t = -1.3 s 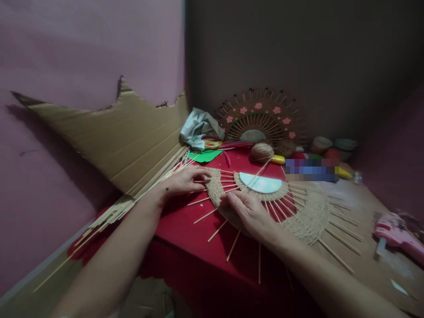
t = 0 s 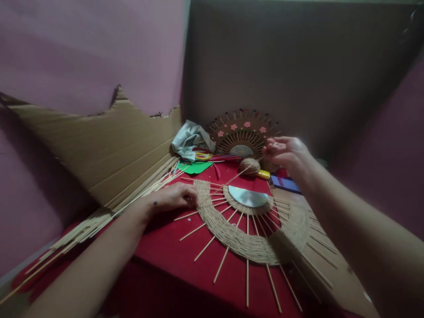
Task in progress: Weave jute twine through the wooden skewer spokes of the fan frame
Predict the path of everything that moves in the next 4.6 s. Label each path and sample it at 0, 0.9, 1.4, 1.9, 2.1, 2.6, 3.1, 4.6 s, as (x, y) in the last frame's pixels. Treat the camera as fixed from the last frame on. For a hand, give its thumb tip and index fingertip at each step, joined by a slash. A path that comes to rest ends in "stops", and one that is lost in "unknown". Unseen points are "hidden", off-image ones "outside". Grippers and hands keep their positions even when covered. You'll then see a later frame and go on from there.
jute twine strand: (240, 173) (258, 155) (249, 202) (194, 214) (188, 218) (187, 222) (187, 206) (207, 208)
left hand: (199, 207)/(196, 210) (197, 209)/(199, 210) (191, 207)/(201, 203) (193, 203)/(196, 205) (191, 207)/(195, 207) (186, 215)/(188, 216) (176, 228)/(184, 221) (204, 218)/(205, 206)
right hand: (274, 141)/(274, 137) (267, 132)/(270, 142) (209, 214)/(210, 212) (201, 225)/(195, 226) (194, 231)/(190, 234) (193, 240)/(189, 244) (197, 214)/(195, 216) (214, 224)/(202, 211)

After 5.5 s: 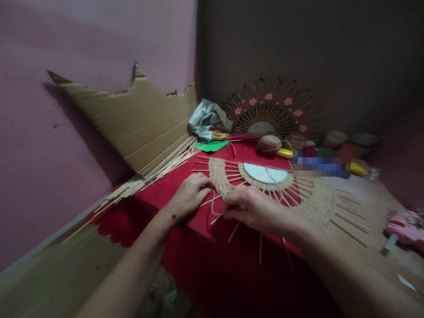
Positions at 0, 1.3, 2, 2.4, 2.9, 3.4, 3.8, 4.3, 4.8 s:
jute twine strand: (214, 207) (261, 196) (264, 193) (267, 193) (261, 234) (259, 251) (267, 243) (289, 231) (298, 239)
left hand: (210, 189)/(215, 189) (213, 219)/(216, 216) (212, 218)/(221, 200) (236, 207)/(243, 203) (250, 227)/(254, 224) (248, 229)/(252, 223) (248, 228)/(252, 223) (251, 224)/(257, 221) (283, 244)/(298, 238)
right hand: (225, 215)/(222, 220) (225, 238)/(227, 240) (265, 214)/(270, 225) (266, 216)/(264, 224) (277, 243)/(273, 255) (288, 280)/(292, 297) (298, 242)/(300, 251) (311, 237)/(315, 246) (316, 244)/(316, 250)

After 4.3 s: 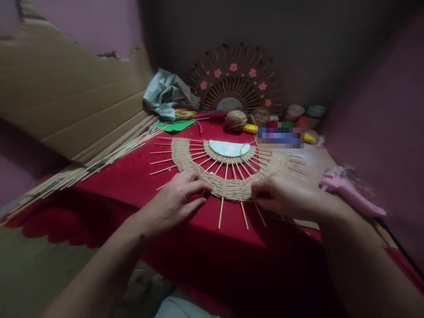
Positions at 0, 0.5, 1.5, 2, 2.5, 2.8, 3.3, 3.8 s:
jute twine strand: (245, 198) (251, 203) (264, 160) (259, 161) (259, 165) (256, 196) (260, 209) (258, 211)
left hand: (207, 197)/(215, 193) (237, 209)/(251, 202) (235, 208)/(250, 201) (217, 195)/(233, 187) (236, 187)/(233, 190) (237, 193)/(237, 194) (245, 195)/(250, 202) (246, 196)/(246, 205)
right hand: (262, 200)/(265, 206) (264, 205)/(264, 210) (277, 181)/(279, 188) (262, 179)/(265, 184) (259, 188)/(260, 192) (268, 199)/(266, 204) (281, 220)/(278, 226) (285, 221)/(291, 231)

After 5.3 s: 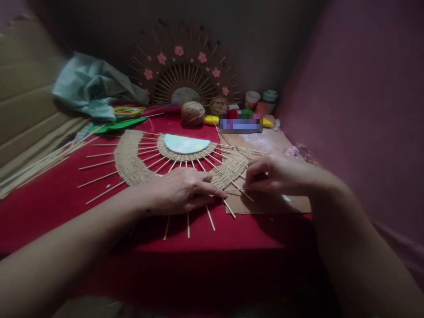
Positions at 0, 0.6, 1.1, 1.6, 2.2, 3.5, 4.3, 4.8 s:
woven skewer fan frame: (186, 166) (187, 164) (187, 164) (186, 164) (185, 163) (174, 165) stops
jute twine strand: (237, 190) (246, 181) (248, 191) (248, 184) (247, 172) (226, 183) (245, 169) (247, 179)
left hand: (215, 199)/(228, 198) (213, 198)/(227, 198) (214, 197)/(226, 198) (213, 198)/(226, 199) (213, 198)/(227, 199) (183, 195)/(197, 197) (231, 181)/(236, 179) (233, 181)/(237, 182)
right hand: (252, 185)/(251, 192) (263, 181)/(260, 186) (271, 185)/(267, 194) (270, 176)/(269, 182) (264, 162)/(263, 168) (239, 166)/(236, 172) (258, 166)/(252, 169) (270, 176)/(259, 183)

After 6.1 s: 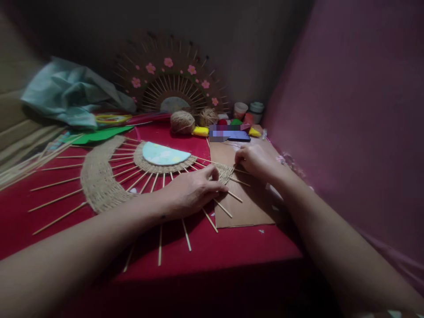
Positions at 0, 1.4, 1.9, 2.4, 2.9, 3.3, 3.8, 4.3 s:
woven skewer fan frame: (162, 178) (160, 177) (158, 177) (158, 177) (157, 169) (156, 174) (153, 165) (150, 160)
jute twine strand: (233, 171) (236, 166) (234, 168) (234, 166) (230, 171) (234, 160) (238, 153) (238, 150)
left hand: (222, 193)/(228, 194) (219, 192)/(227, 191) (219, 192)/(227, 191) (219, 191)/(227, 191) (223, 170)/(232, 168) (233, 169)/(229, 170) (239, 154)/(233, 157) (233, 142)/(234, 144)
right hand: (243, 162)/(236, 165) (237, 153)/(232, 149) (233, 153)/(238, 158) (239, 156)/(236, 156) (240, 165)/(233, 168) (236, 163)/(234, 169) (241, 157)/(238, 158) (246, 161)/(237, 161)

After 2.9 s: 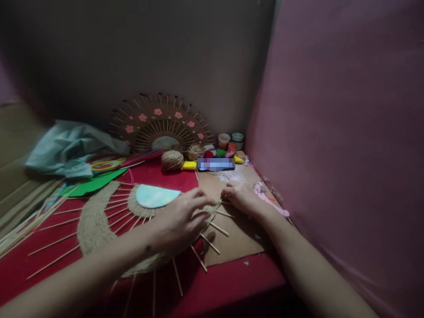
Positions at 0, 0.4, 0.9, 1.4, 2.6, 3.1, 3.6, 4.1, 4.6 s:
woven skewer fan frame: (152, 221) (151, 218) (149, 213) (146, 210) (146, 200) (145, 200) (149, 204) (149, 208) (151, 212)
jute twine strand: (219, 203) (222, 192) (223, 187) (223, 186) (226, 177) (230, 182) (219, 184) (217, 190) (220, 190)
left hand: (209, 211)/(217, 207) (221, 203)/(217, 203) (222, 193)/(219, 194) (217, 182)/(219, 182) (211, 172)/(212, 171) (212, 171)/(214, 170) (211, 178)/(215, 178) (211, 185)/(214, 184) (212, 201)/(212, 204)
right hand: (227, 196)/(222, 199) (224, 195)/(222, 200) (226, 190)/(224, 191) (230, 196)/(223, 195) (240, 199)/(237, 206) (227, 211)/(224, 217) (224, 199)/(228, 205) (224, 200)/(228, 203) (229, 191)/(230, 195)

